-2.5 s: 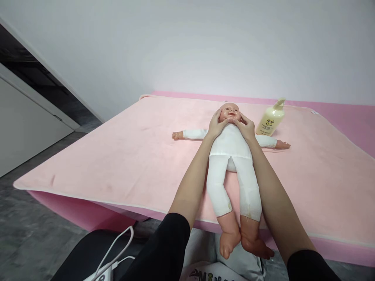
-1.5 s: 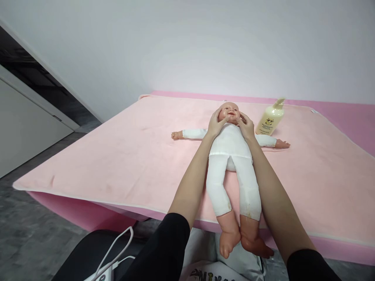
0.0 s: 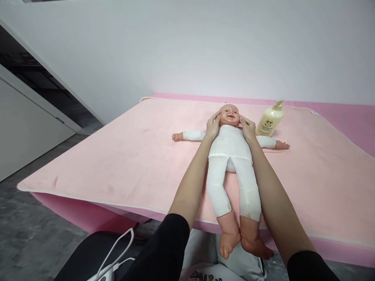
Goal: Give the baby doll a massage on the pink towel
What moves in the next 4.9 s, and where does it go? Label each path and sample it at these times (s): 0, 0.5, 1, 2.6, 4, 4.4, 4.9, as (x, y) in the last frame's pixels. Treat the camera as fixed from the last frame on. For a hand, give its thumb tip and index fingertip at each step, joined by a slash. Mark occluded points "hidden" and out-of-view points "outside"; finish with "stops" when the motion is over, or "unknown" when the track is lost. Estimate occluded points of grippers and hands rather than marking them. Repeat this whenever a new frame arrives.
left hand: (220, 115)/(222, 111) (212, 126)/(217, 121) (209, 125)/(214, 122) (286, 103)/(282, 107) (204, 126)/(214, 125) (229, 137)/(237, 135) (244, 153)/(245, 141)
right hand: (240, 117)/(238, 115) (245, 129)/(239, 122) (255, 117)/(253, 113) unknown

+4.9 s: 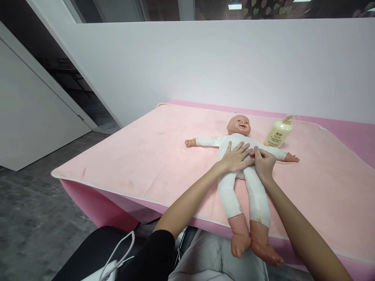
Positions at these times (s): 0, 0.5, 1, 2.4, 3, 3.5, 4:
left hand: (255, 160)/(256, 149) (249, 156)/(244, 141) (226, 147)/(229, 141) (245, 156)/(251, 155) (241, 155)/(244, 151) (246, 160)/(253, 154) (227, 147)/(224, 140)
right hand: (255, 147)/(251, 155) (254, 147)/(248, 152) (232, 162)/(226, 158) (255, 144)/(254, 140) (255, 146)/(258, 140) (246, 151)/(245, 142) (253, 149)/(252, 143)

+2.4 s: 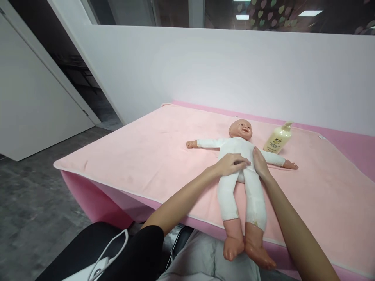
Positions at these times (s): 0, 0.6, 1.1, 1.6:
left hand: (244, 158)/(250, 158) (240, 158)/(244, 154) (245, 162)/(252, 157) (227, 149)/(224, 141)
right hand: (254, 148)/(254, 144) (255, 149)/(257, 144) (245, 154)/(245, 145) (252, 152)/(251, 147)

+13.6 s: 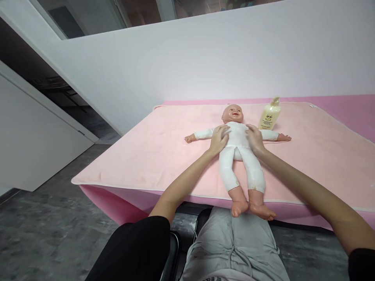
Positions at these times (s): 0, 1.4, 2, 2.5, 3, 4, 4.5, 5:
left hand: (226, 135)/(230, 129) (209, 132)/(205, 128) (203, 130)/(198, 131) (189, 131)/(189, 135) (181, 135)/(182, 136) (163, 136)/(164, 135) (172, 126)/(177, 124) (210, 130)/(218, 136)
right hand: (247, 131)/(244, 127) (258, 133)/(260, 131) (273, 131)/(276, 132) (281, 130)/(284, 133) (291, 134)/(296, 136) unknown

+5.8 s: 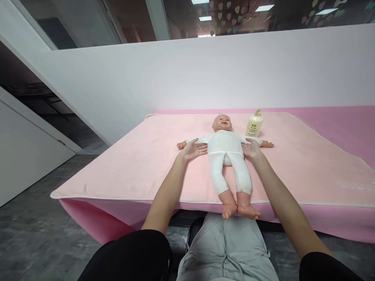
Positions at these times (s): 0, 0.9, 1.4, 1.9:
left hand: (199, 139)/(207, 144) (199, 138)/(198, 137) (204, 137)/(199, 131) (212, 140)/(210, 131)
right hand: (244, 139)/(239, 139) (250, 139)/(248, 138) (243, 140)/(242, 132) (242, 141)/(240, 132)

